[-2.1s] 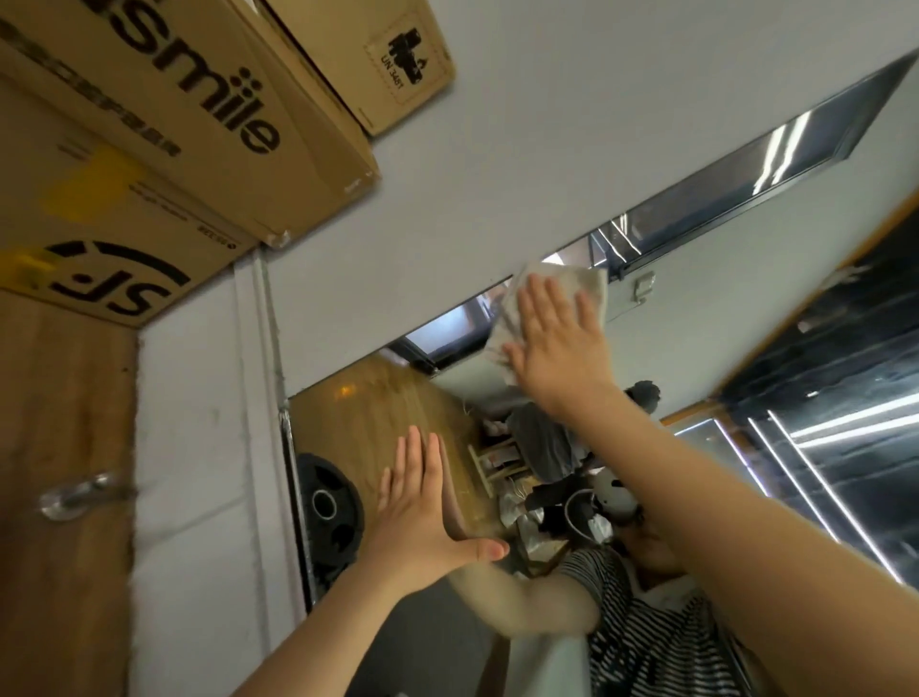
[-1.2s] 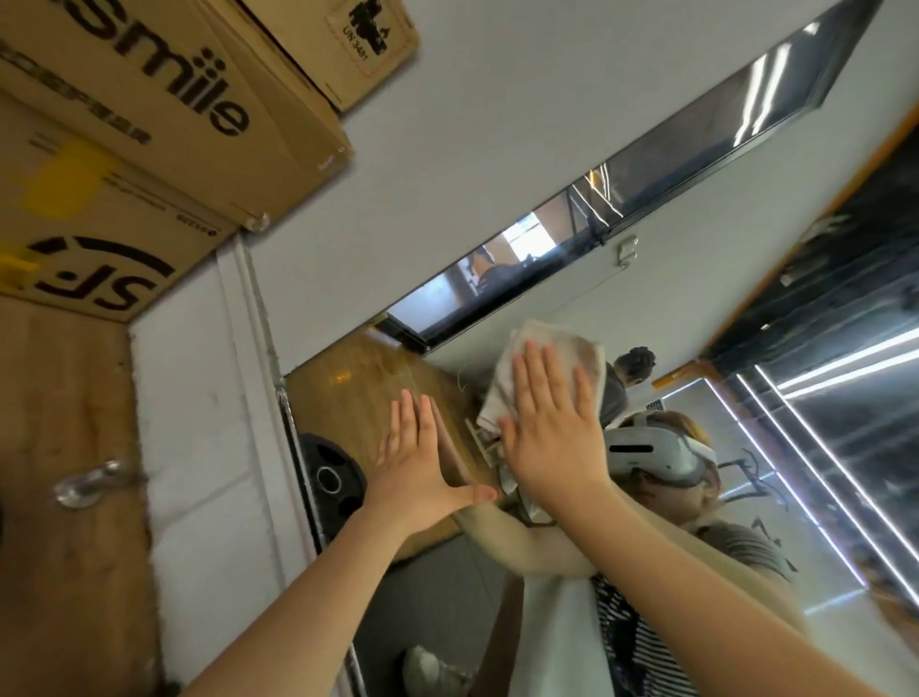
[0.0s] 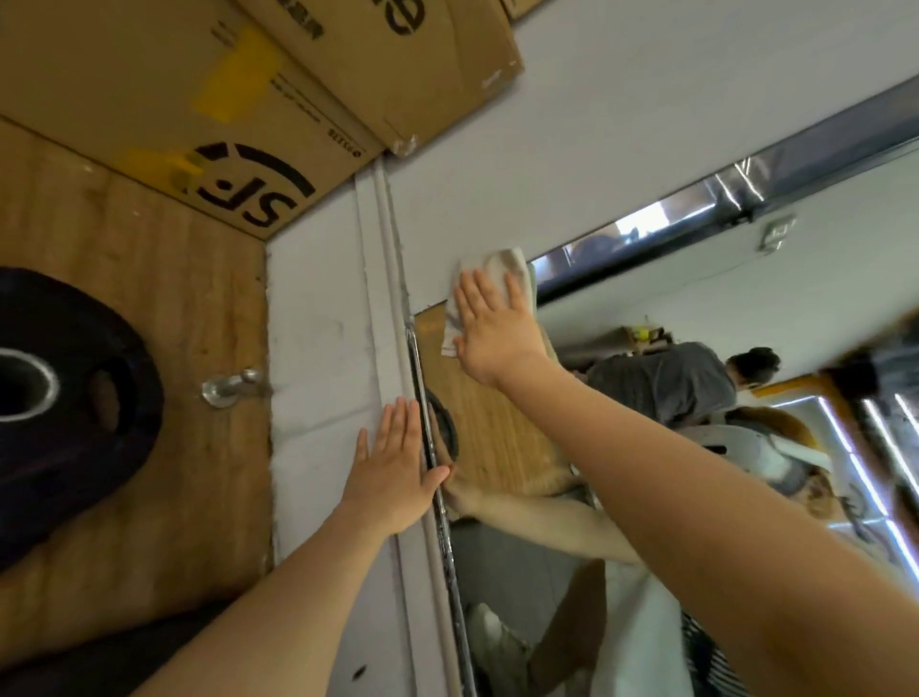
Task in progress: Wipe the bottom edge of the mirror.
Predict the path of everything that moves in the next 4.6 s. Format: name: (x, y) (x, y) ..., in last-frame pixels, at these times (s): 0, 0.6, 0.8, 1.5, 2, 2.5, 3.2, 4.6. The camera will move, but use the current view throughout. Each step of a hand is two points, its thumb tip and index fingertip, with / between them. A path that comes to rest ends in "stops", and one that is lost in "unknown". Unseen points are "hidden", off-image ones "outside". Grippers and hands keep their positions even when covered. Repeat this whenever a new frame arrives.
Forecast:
white folded cleaning cloth: (487, 302) (462, 326) (532, 300) (734, 279) (548, 326) (452, 352) (575, 355) (523, 427)
left hand: (445, 457)/(409, 395) (431, 451)/(407, 395) (430, 449)/(405, 395) (445, 464)/(413, 397) (456, 513)/(413, 396) (455, 509)/(414, 395) (454, 503)/(417, 403) (441, 535)/(411, 422)
right hand: (454, 327)/(458, 274) (438, 353)/(425, 305) (502, 327)/(495, 273) (678, 309)/(699, 244) (507, 343)/(522, 285) (420, 384)/(418, 332) (541, 387)/(537, 322) (485, 457)/(489, 392)

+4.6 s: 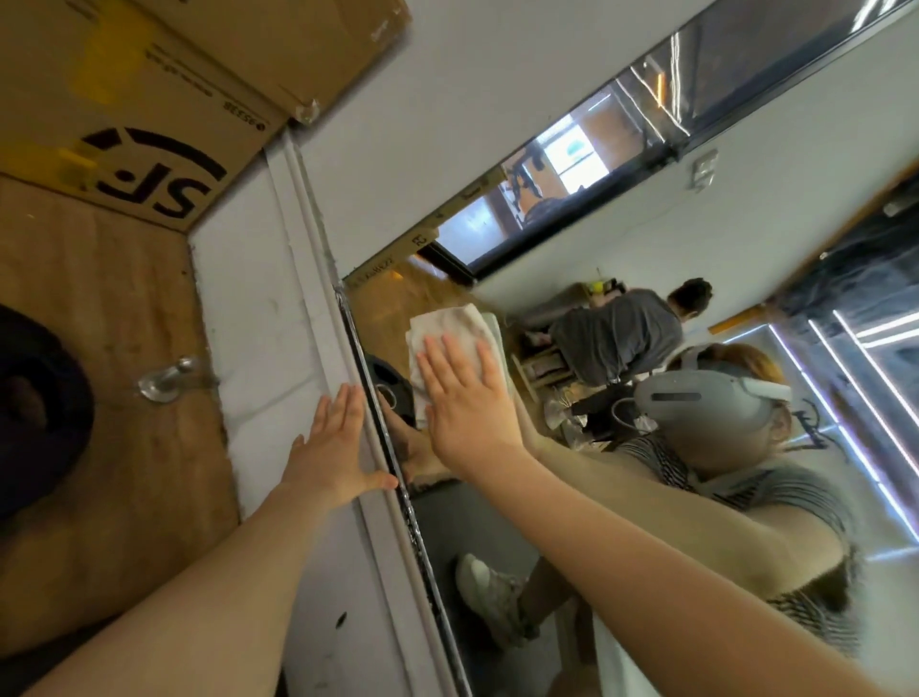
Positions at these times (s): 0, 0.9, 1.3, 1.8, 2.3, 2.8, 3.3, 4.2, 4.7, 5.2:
white folded cleaning cloth: (454, 362) (595, 326) (745, 277) (667, 262) (419, 396) (432, 454) (649, 406) (741, 247) (662, 261) (547, 340)
left hand: (398, 479)/(354, 381) (433, 477)/(386, 384) (435, 488)/(387, 386) (432, 493)/(375, 390) (419, 514)/(358, 399) (397, 535)/(366, 412) (404, 517)/(368, 415) (408, 518)/(365, 410) stops
right hand: (422, 396)/(417, 334) (550, 354)/(558, 292) (698, 302)/(729, 241) (618, 286)/(651, 220) (393, 429)/(384, 370) (405, 499)/(404, 436) (643, 463)/(624, 397) (684, 274)/(721, 205) (637, 301)/(629, 236) (514, 370)/(524, 305)

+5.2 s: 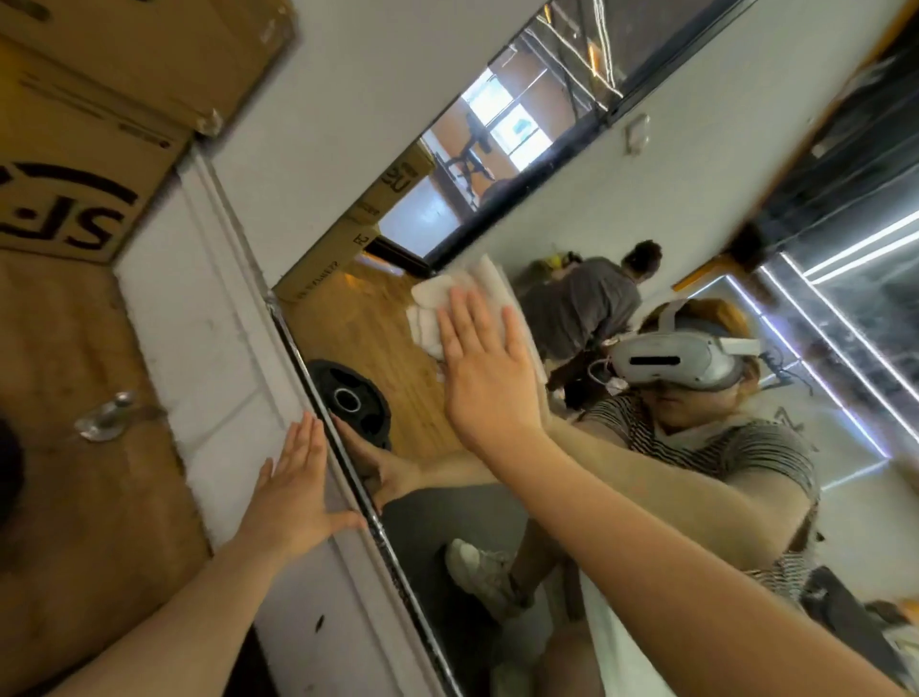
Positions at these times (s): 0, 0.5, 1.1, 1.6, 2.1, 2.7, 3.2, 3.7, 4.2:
white folded cleaning cloth: (468, 319) (398, 503) (711, 366) (769, 354) (432, 525) (485, 497) (790, 382) (805, 380) (430, 554)
left hand: (371, 509)/(313, 412) (364, 523)/(315, 421) (389, 511)/(335, 406) (389, 521)/(337, 410) (384, 530)/(338, 414) (388, 529)/(343, 419) (391, 522)/(346, 416) (382, 503)/(359, 402) (497, 447)/(525, 365)
right hand: (441, 353)/(441, 288) (393, 554)/(372, 491) (683, 413)/(690, 343) (713, 387)/(760, 321) (413, 577)/(412, 508) (476, 554)/(475, 479) (751, 426)/(786, 346) (739, 415)/(790, 347) (404, 604)/(420, 538)

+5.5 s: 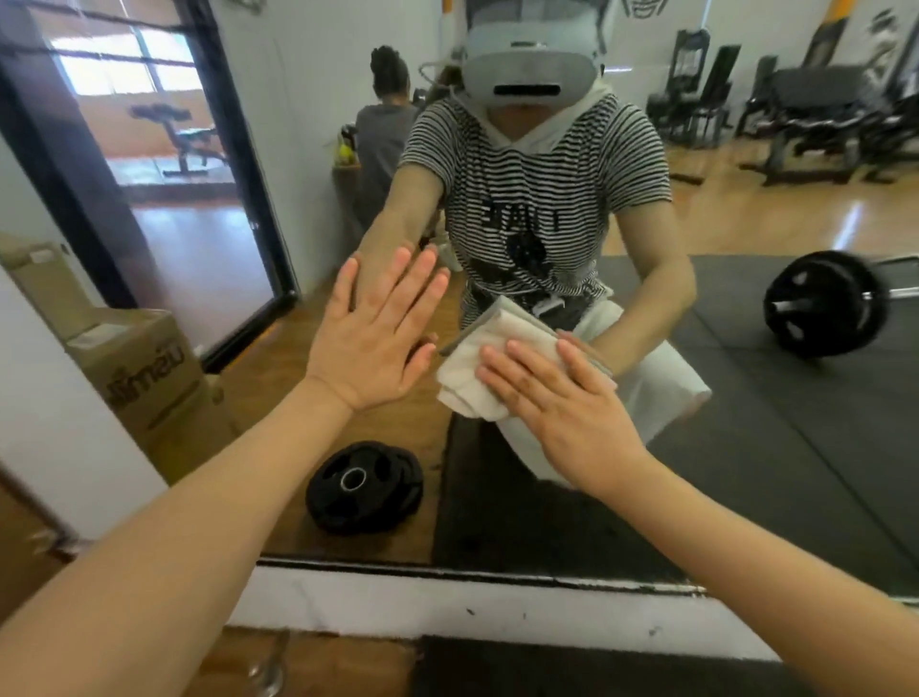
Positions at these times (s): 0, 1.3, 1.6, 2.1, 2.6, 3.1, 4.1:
white folded cleaning cloth: (510, 368) (534, 541) (540, 560) (535, 561) (566, 463) (642, 325) (604, 531)
left hand: (436, 333)/(445, 266) (497, 312)/(539, 247) (505, 316)/(552, 251) (508, 318)/(555, 253) (509, 319)/(558, 254) (511, 321)/(555, 251) (509, 320)/(548, 244)
right hand: (527, 387)/(492, 349) (521, 556)/(502, 526) (544, 571)/(510, 548) (544, 573)/(507, 549) (570, 489)/(530, 444) (610, 352)/(622, 276) (608, 546)/(572, 515)

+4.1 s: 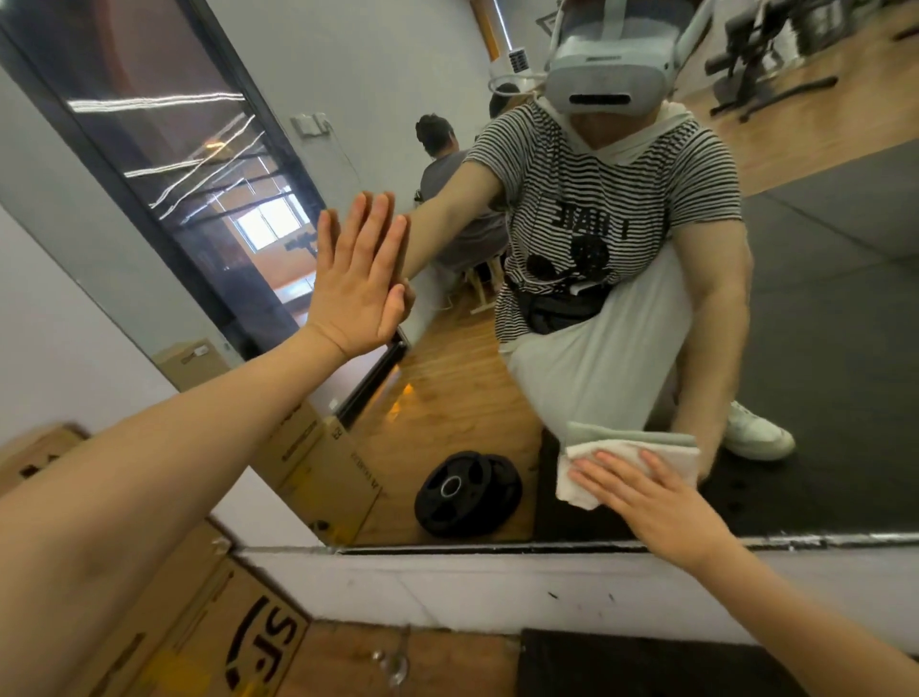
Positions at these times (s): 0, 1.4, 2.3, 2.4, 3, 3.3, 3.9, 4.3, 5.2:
white folded cleaning cloth: (625, 474) (595, 216) (618, 257) (643, 297) (694, 490) (710, 535) (702, 401) (711, 260) (742, 451)
left hand: (408, 275)/(402, 199) (416, 273)/(405, 197) (480, 203)/(500, 117) (482, 203)/(498, 116) (606, 287)/(670, 226) (611, 284)/(671, 224) (611, 282)/(676, 220) (611, 292)/(671, 196) (614, 284)/(661, 200)
right hand: (639, 492)/(578, 460) (568, 247)/(545, 179) (561, 264)/(585, 195) (585, 301)/(616, 236) (654, 490)/(659, 443) (707, 569)/(659, 504) (661, 412)/(647, 349) (643, 270)/(674, 188) (733, 423)/(804, 409)

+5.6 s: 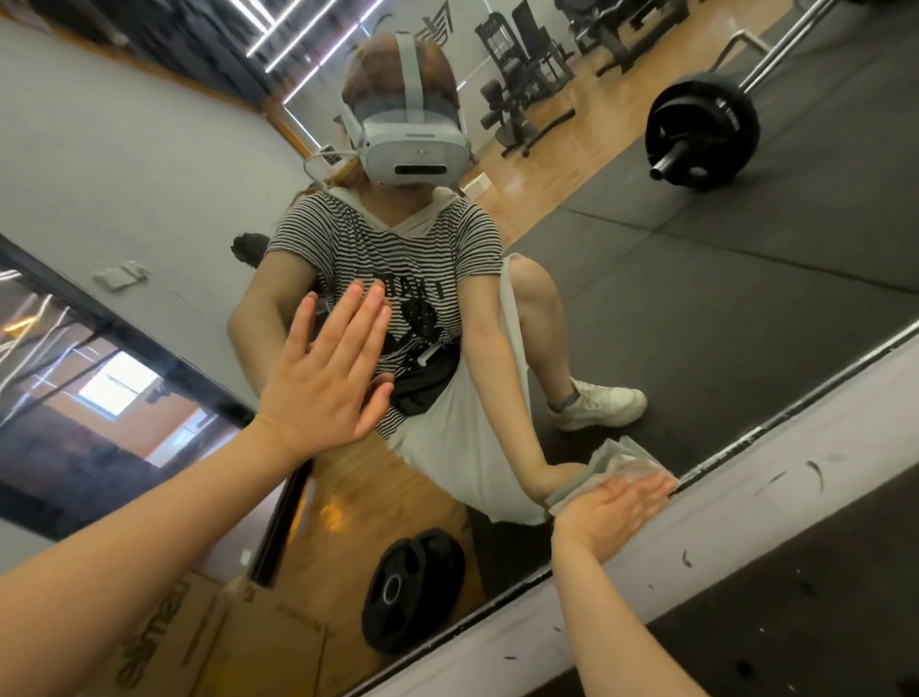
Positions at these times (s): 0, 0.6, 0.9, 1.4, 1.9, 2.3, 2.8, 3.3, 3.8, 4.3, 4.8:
white folded cleaning cloth: (566, 438) (576, 413) (535, 344) (510, 312) (502, 309) (490, 303) (650, 407) (679, 435) (596, 335) (515, 250) (541, 253)
left hand: (387, 362)/(381, 290) (389, 366)/(386, 293) (389, 367)/(387, 293) (391, 369)/(387, 294) (389, 368)/(388, 295) (388, 365)/(383, 293) (389, 364)/(383, 292) (388, 363)/(384, 289) (392, 366)/(392, 289) (430, 181)/(421, 80) (438, 186)/(442, 95)

